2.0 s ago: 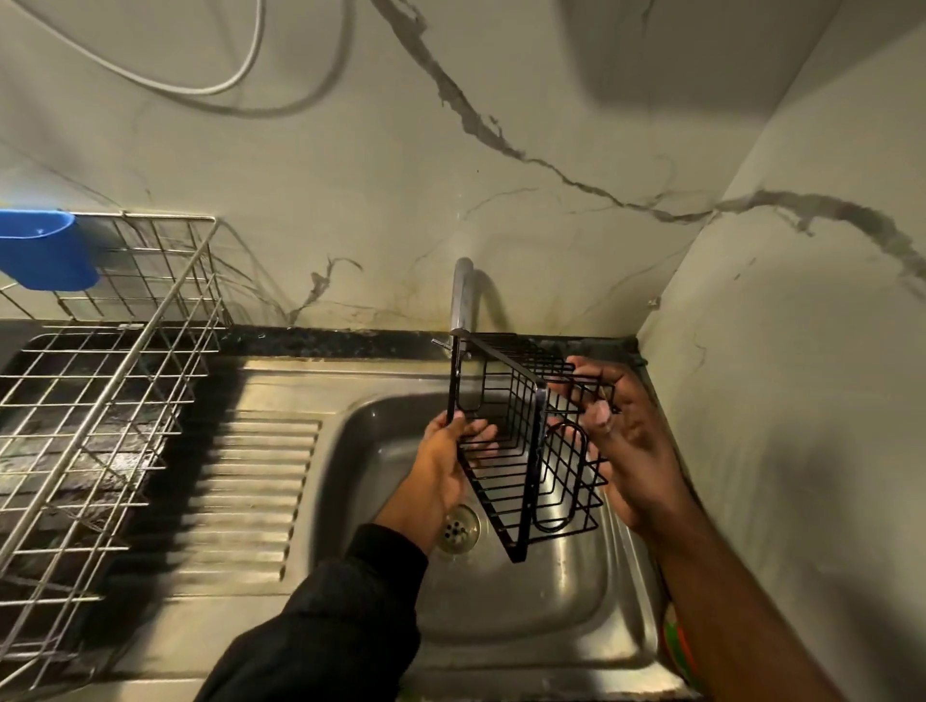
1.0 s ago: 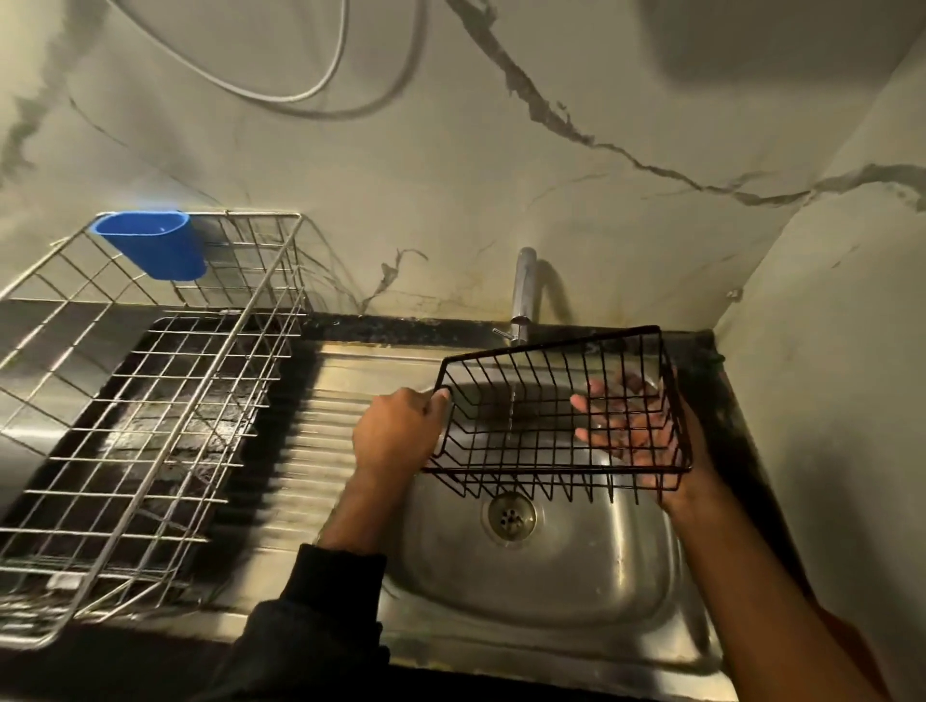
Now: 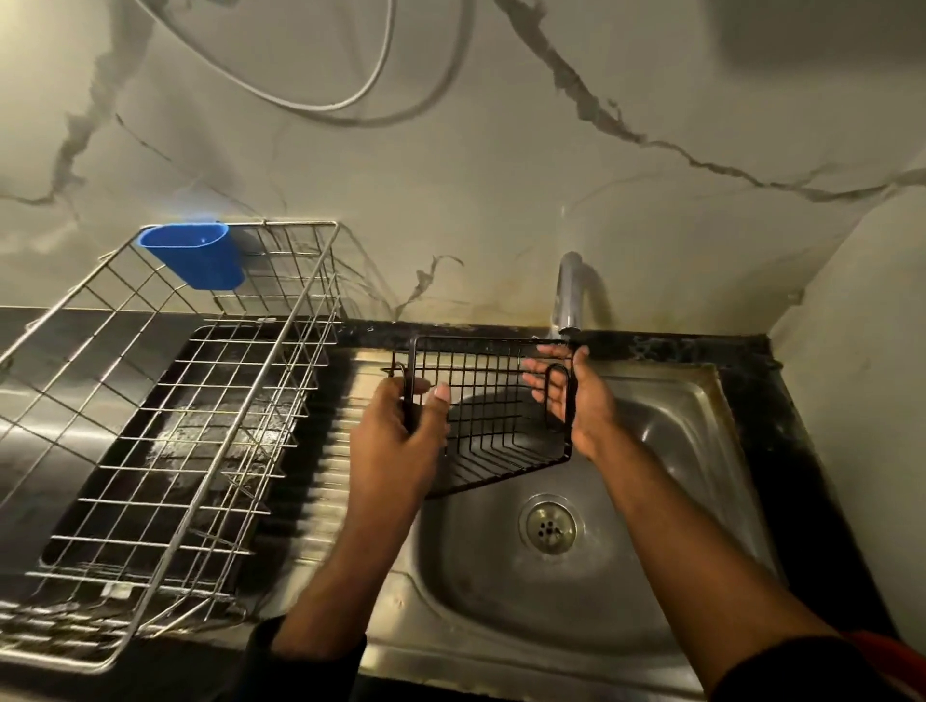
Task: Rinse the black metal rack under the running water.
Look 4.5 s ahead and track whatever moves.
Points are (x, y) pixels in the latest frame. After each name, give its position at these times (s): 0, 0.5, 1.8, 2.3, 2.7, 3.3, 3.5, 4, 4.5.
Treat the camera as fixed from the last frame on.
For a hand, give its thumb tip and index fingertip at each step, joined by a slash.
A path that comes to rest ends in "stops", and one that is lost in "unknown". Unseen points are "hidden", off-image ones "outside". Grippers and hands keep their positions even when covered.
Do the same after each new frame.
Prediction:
black wire rack: (485, 410) (464, 399) (550, 418) (575, 404) (565, 393) (582, 397) (560, 399) (540, 421) (524, 418)
left hand: (440, 383)/(436, 391) (401, 356)/(427, 407) (466, 441)/(471, 436) (501, 451)/(499, 422) (498, 435)/(475, 395) (505, 438)/(486, 396) (480, 446)/(463, 399) (471, 469)/(468, 454) (465, 489)/(460, 451)
right hand: (586, 348)/(540, 354) (570, 338)/(534, 339) (662, 404)/(658, 424) (690, 403)/(680, 414) (675, 398)/(662, 404) (699, 408)/(681, 408) (675, 408)/(660, 410) (633, 443)/(634, 419) (602, 425)/(618, 398)

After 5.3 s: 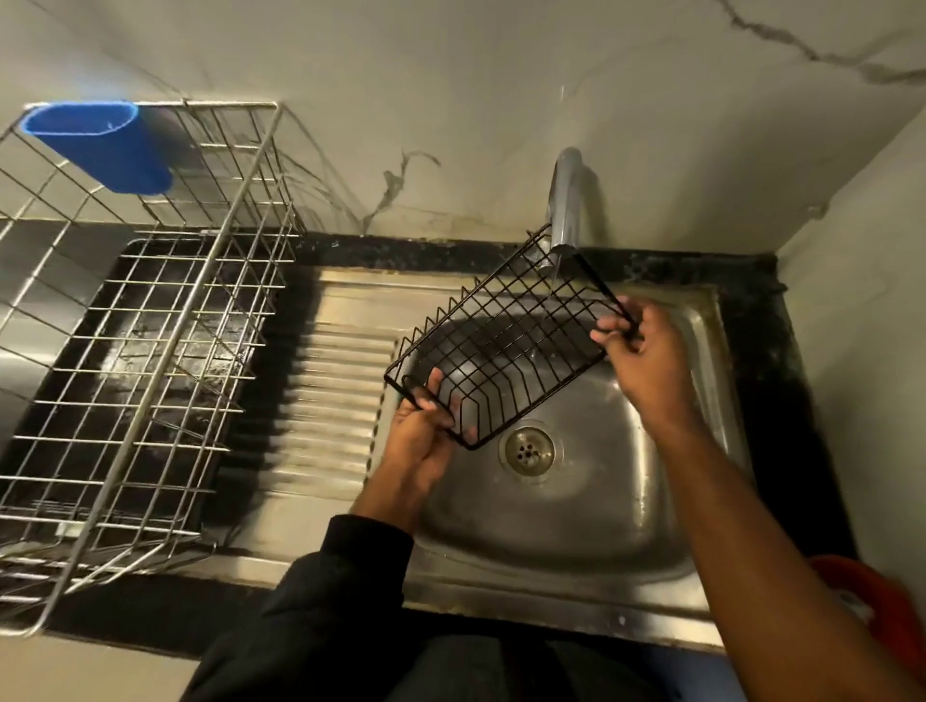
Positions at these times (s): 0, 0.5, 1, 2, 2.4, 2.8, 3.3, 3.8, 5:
black wire rack: (509, 342) (564, 310) (540, 308) (548, 307) (591, 317) (624, 323) (505, 349) (432, 326) (438, 314)
left hand: (455, 429)/(434, 397) (485, 384)/(476, 357) (455, 360)/(453, 336) (466, 354)/(467, 340) (516, 360)/(518, 342) (532, 337)/(554, 349) (404, 342)/(415, 369) (330, 363)/(353, 376) (353, 360)/(379, 375)
right hand: (605, 335)/(618, 305) (677, 322)/(690, 305) (649, 340)/(658, 327) (675, 302)/(677, 302) (714, 286)/(716, 286) (737, 329)/(742, 320) (637, 332)/(629, 313) (542, 316)/(540, 298) (457, 407)/(462, 358)

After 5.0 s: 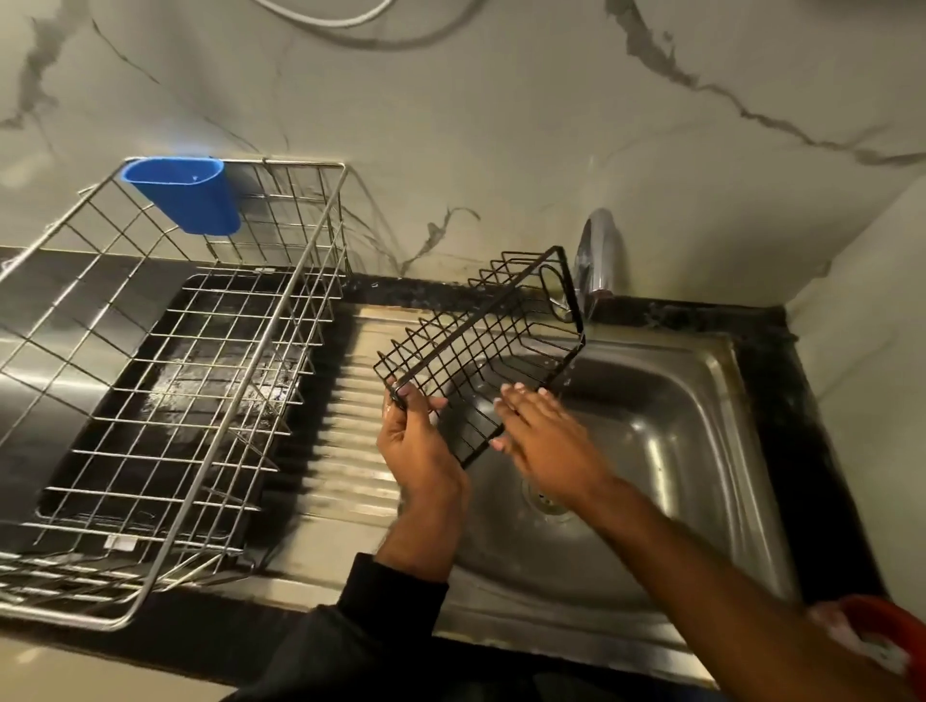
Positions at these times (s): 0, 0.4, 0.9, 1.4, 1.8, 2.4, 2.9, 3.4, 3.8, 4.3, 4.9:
black wire rack: (483, 347) (471, 334) (490, 337) (497, 342) (500, 354) (526, 422) (565, 438) (581, 450) (608, 442) (600, 469) (564, 454)
left hand: (408, 386)/(433, 400) (393, 373)/(430, 395) (411, 385)/(442, 386) (421, 382)/(439, 384) (423, 391)/(439, 389) (431, 387)/(457, 422) (472, 422)/(483, 456) (487, 436)/(492, 467) (512, 446)/(516, 462) (527, 418)/(518, 447) (567, 420)/(559, 417)
right hand: (497, 435)/(500, 390) (551, 385)/(554, 363) (553, 382)/(548, 358) (488, 472)/(468, 424) (550, 371)/(558, 336) (578, 341)/(562, 345) (606, 303)/(585, 308) (594, 310)/(573, 315) (592, 328)/(577, 332) (609, 338)/(598, 338) (624, 373)/(604, 376)

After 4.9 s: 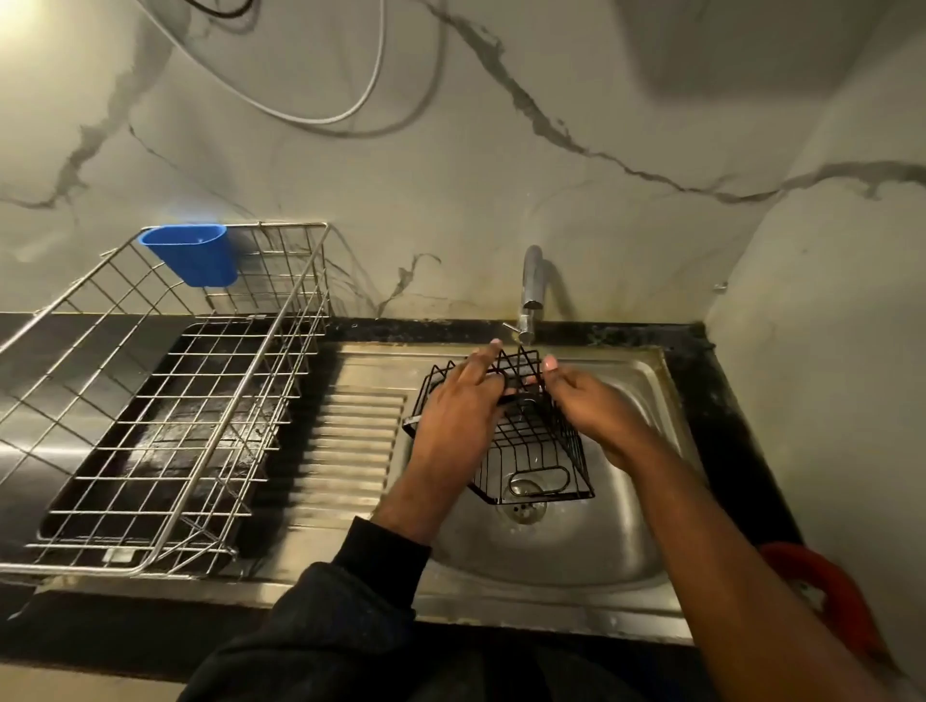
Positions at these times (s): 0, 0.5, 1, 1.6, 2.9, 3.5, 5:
black wire rack: (509, 430) (549, 453) (532, 463) (542, 425) (520, 422) (528, 392) (531, 385)
left hand: (508, 399)/(502, 399) (503, 382)/(520, 352) (481, 389)/(482, 349) (475, 398)/(476, 387) (530, 454)/(509, 428) (524, 432)/(517, 391) (529, 420)/(522, 381)
right hand: (548, 357)/(539, 368) (592, 401)/(575, 393) (572, 486)/(549, 432) (555, 479)/(558, 401) (536, 329)/(520, 333) (532, 343)/(529, 344) (543, 330)/(542, 324)

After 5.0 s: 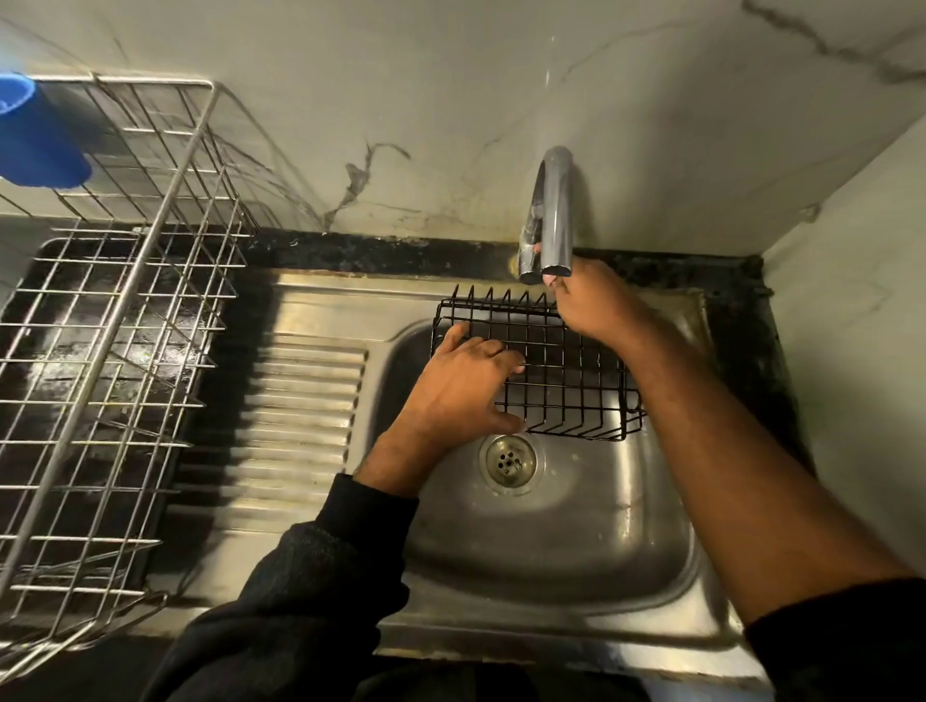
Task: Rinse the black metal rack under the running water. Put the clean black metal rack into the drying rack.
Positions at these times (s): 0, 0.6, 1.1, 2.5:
black wire rack: (535, 365) (502, 422) (465, 440) outside
left hand: (530, 418)/(523, 355) (507, 496)/(484, 426) (462, 548)/(426, 470) outside
right hand: (557, 279)/(555, 266) (568, 407)/(577, 392) (518, 462)/(538, 441) outside

